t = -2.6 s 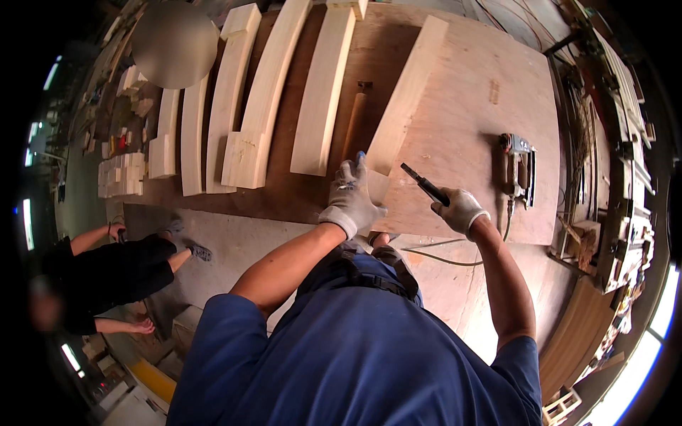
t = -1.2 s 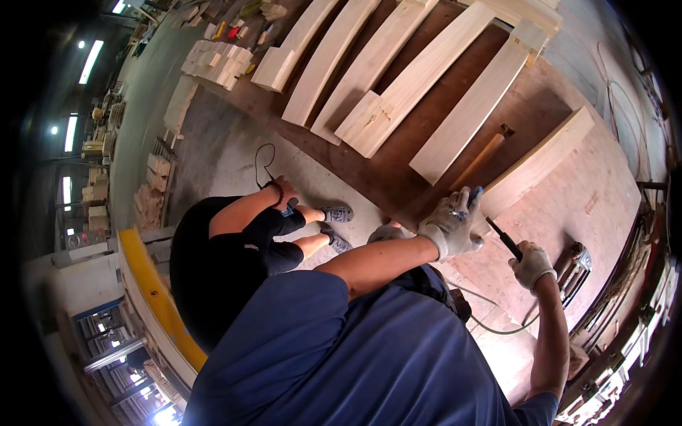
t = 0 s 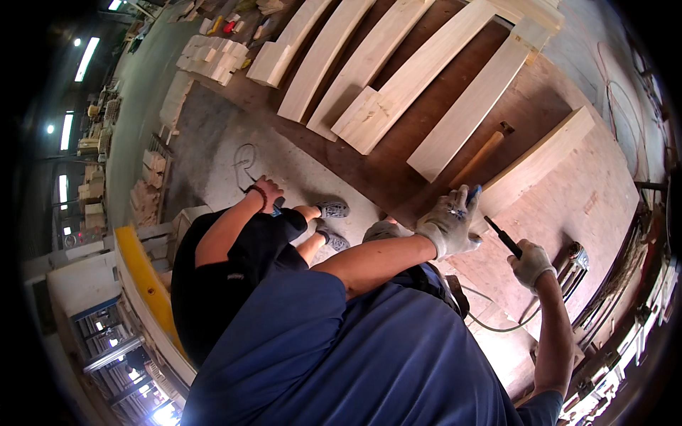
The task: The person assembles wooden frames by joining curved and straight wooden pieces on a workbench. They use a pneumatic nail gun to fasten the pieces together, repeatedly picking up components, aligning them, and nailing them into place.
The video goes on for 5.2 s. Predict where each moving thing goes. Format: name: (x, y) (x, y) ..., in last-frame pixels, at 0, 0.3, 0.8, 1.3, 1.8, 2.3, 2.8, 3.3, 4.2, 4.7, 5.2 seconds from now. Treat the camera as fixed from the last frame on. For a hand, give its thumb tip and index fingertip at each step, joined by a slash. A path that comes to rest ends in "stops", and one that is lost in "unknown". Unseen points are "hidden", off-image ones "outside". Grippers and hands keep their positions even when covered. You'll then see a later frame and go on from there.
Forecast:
black-handled pliers: (505, 239) (505, 240) (492, 239) (498, 240) (495, 237) (492, 234) (493, 237) (485, 251) (485, 253) (481, 243) (480, 244)
curved wooden piece with end block: (524, 176) (526, 175) (522, 171) (528, 166) (528, 168) (528, 168) (532, 181) (525, 194) stops
left hand: (478, 238)/(474, 186) (476, 239)/(474, 187) (471, 238)/(470, 183) (470, 236)/(472, 182) (471, 238)/(471, 183) (472, 238)/(472, 183) (471, 240)/(476, 186) (449, 261)/(461, 202) stops
right hand: (512, 259)/(519, 255) (508, 259)/(516, 255) (491, 260)/(494, 267) (486, 252)/(481, 253) (499, 258)/(500, 255) (497, 254)/(500, 254) (492, 254)/(492, 261) (486, 264)/(485, 279) (485, 275)/(486, 276) (489, 263)/(492, 263) (479, 265)/(483, 274)

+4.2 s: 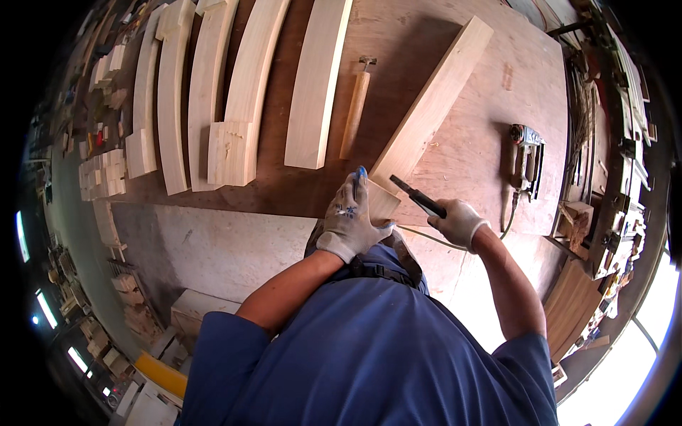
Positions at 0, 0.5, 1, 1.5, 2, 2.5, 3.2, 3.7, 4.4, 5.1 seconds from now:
black-handled pliers: (419, 197) (408, 191) (406, 194) (422, 201) (454, 229) (431, 221) (390, 224) (394, 190) (389, 151) (372, 144)
curved wooden piece with end block: (425, 117) (424, 117) (425, 115) (431, 110) (476, 69) (493, 64) stops
curved wooden piece with end block: (317, 68) (317, 68) (317, 68) (317, 68) (317, 68) (317, 68) (319, 40) (312, 67) (336, 131) (326, 142)
wooden-handled hammer: (356, 106) (356, 106) (356, 106) (356, 106) (356, 106) (354, 102) (453, 94) stops
left hand: (387, 224)/(359, 168) (389, 226)/(360, 167) (389, 224)/(362, 167) (386, 225)/(357, 168) (467, 157)/(439, 100) (358, 142)/(341, 107) (344, 111)/(305, 69) (312, 154)/(286, 105) (294, 220)/(279, 172) (331, 169)/(324, 112)
right hand: (431, 219)/(435, 217) (427, 206)/(433, 201) (416, 215)/(428, 219) (423, 222)/(408, 220) (445, 243)/(435, 235) (422, 240)/(420, 241) (373, 241)/(373, 242) (382, 212)/(383, 216) (379, 170)/(376, 176) (365, 157)/(354, 163)

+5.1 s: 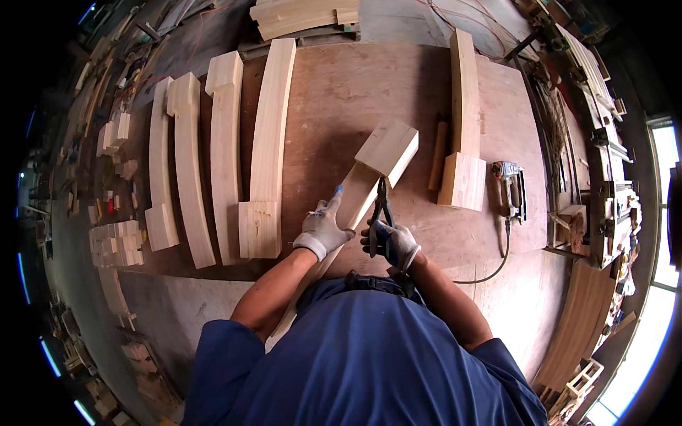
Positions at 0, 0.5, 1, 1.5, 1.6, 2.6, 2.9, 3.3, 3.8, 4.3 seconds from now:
black-handled pliers: (382, 209) (399, 197) (406, 210) (386, 207) (385, 208) (410, 190) (415, 191) (433, 241) (429, 248) (428, 248)
curved wooden piece with end block: (346, 213) (338, 211) (335, 214) (332, 214) (333, 214) (335, 212) (336, 213) (340, 215) (332, 237) (295, 281)
left hand: (350, 235)/(337, 186) (349, 236)/(334, 189) (346, 231)/(332, 185) (343, 230)/(326, 186) (344, 229)/(328, 185) (347, 230)/(331, 185) (347, 232)/(333, 188) (350, 232)/(333, 188) (319, 244)/(322, 218) (276, 288)/(285, 280)
right hand: (378, 221)/(368, 227) (405, 212)/(403, 228) (414, 227)/(419, 230) (389, 224)/(382, 228) (388, 222)/(379, 228) (422, 208)/(430, 213) (428, 207)/(437, 208) (441, 259)/(448, 259) (434, 266)/(438, 265) (436, 266)/(439, 266)

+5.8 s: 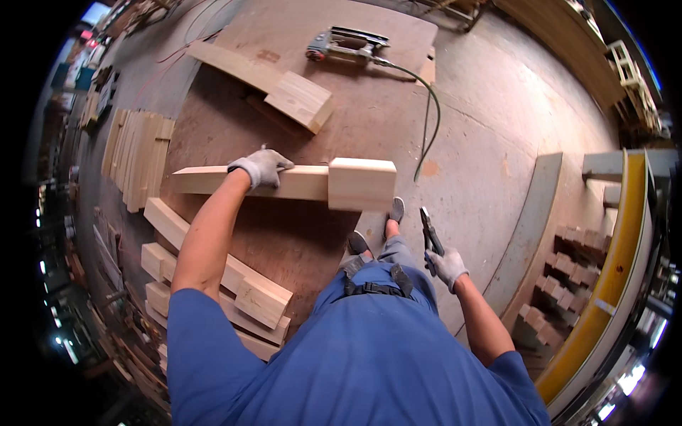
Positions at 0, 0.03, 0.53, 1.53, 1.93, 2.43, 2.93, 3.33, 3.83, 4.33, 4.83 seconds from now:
black-handled pliers: (430, 232) (429, 231) (413, 213) (399, 215) (389, 215) (389, 218) (409, 192) (418, 186) (424, 171) (400, 199) (457, 229)
left hand: (276, 185)/(291, 166) (276, 180)/(291, 164) (321, 178)/(324, 152) (322, 179)/(324, 154) (324, 183)/(324, 153) (321, 179)/(324, 155) (322, 176)/(323, 154) (322, 178)/(324, 154) (322, 178)/(323, 152) (322, 178)/(326, 154) (340, 197)/(343, 176)
right hand: (427, 253)/(429, 260) (426, 252)/(428, 258) (414, 230)/(419, 226) (397, 228)/(392, 237) (385, 226)/(369, 238) (384, 228)/(367, 238) (407, 216)/(410, 218) (428, 207)/(432, 203) (440, 185)/(447, 185) (399, 209)/(379, 217) (449, 231)/(444, 236)

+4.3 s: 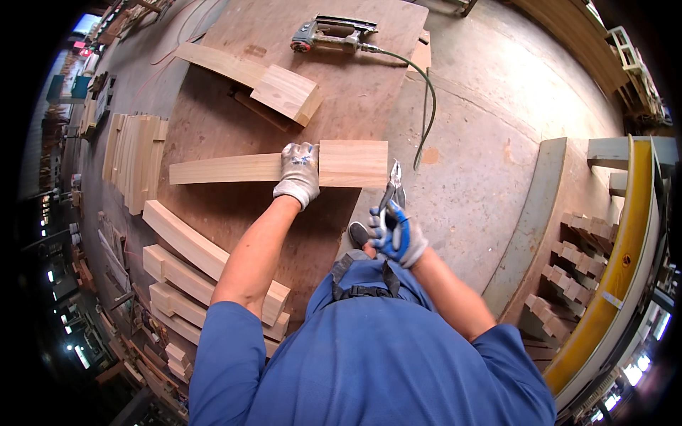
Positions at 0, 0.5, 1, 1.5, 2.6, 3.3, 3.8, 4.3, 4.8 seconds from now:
black-handled pliers: (393, 191) (457, 218) (460, 248) (452, 241) (457, 230) (440, 222) (414, 214) (376, 213) (387, 218)
curved wooden piece with end block: (279, 167) (278, 178) (257, 161) (217, 117) (227, 95) stops
curved wooden piece with end block: (207, 257) (207, 257) (207, 257) (207, 257) (207, 257) (222, 241) (247, 167) stops
left hand: (312, 173)/(314, 148) (332, 191)/(334, 169) (296, 176)/(299, 170) (286, 166)/(255, 150) (252, 205)/(225, 193) (248, 235)/(213, 244) (284, 156)/(236, 169) (306, 185)/(271, 151) (316, 206)/(332, 154)
right hand: (392, 202)/(371, 210) (449, 220)/(444, 226) (454, 250)/(455, 254) (445, 246)/(446, 252) (448, 239)/(450, 245) (436, 232)/(436, 238) (412, 234)/(416, 237) (384, 236)/(386, 226) (392, 241)/(395, 232)

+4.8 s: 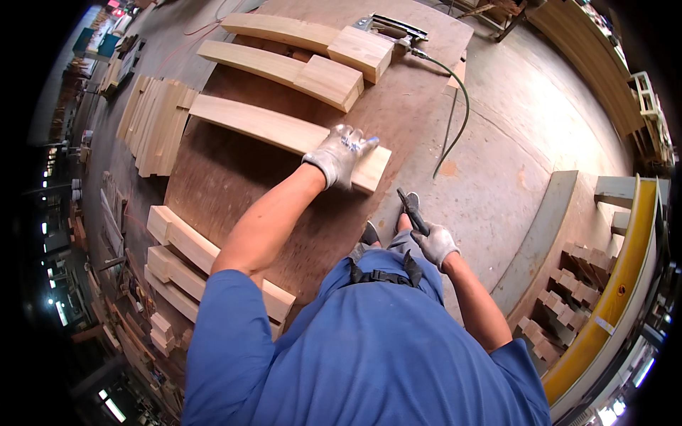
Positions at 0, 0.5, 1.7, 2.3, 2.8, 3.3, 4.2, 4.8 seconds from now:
black-handled pliers: (412, 213) (417, 210) (422, 200) (428, 186) (447, 191) (456, 180) (458, 168) (453, 180)
curved wooden piece with end block: (290, 134) (294, 155) (305, 162) (318, 169) stops
left hand: (350, 188)/(374, 142) (360, 171)/(358, 143) (354, 196)/(364, 138) (372, 182)/(370, 133) stops
right hand: (415, 235)/(417, 227) (420, 230)/(423, 224) (426, 213)/(414, 226) (423, 196)/(408, 202) (452, 213)/(454, 208) (476, 195)/(475, 194) (489, 181)/(488, 181) (459, 195)/(469, 202)

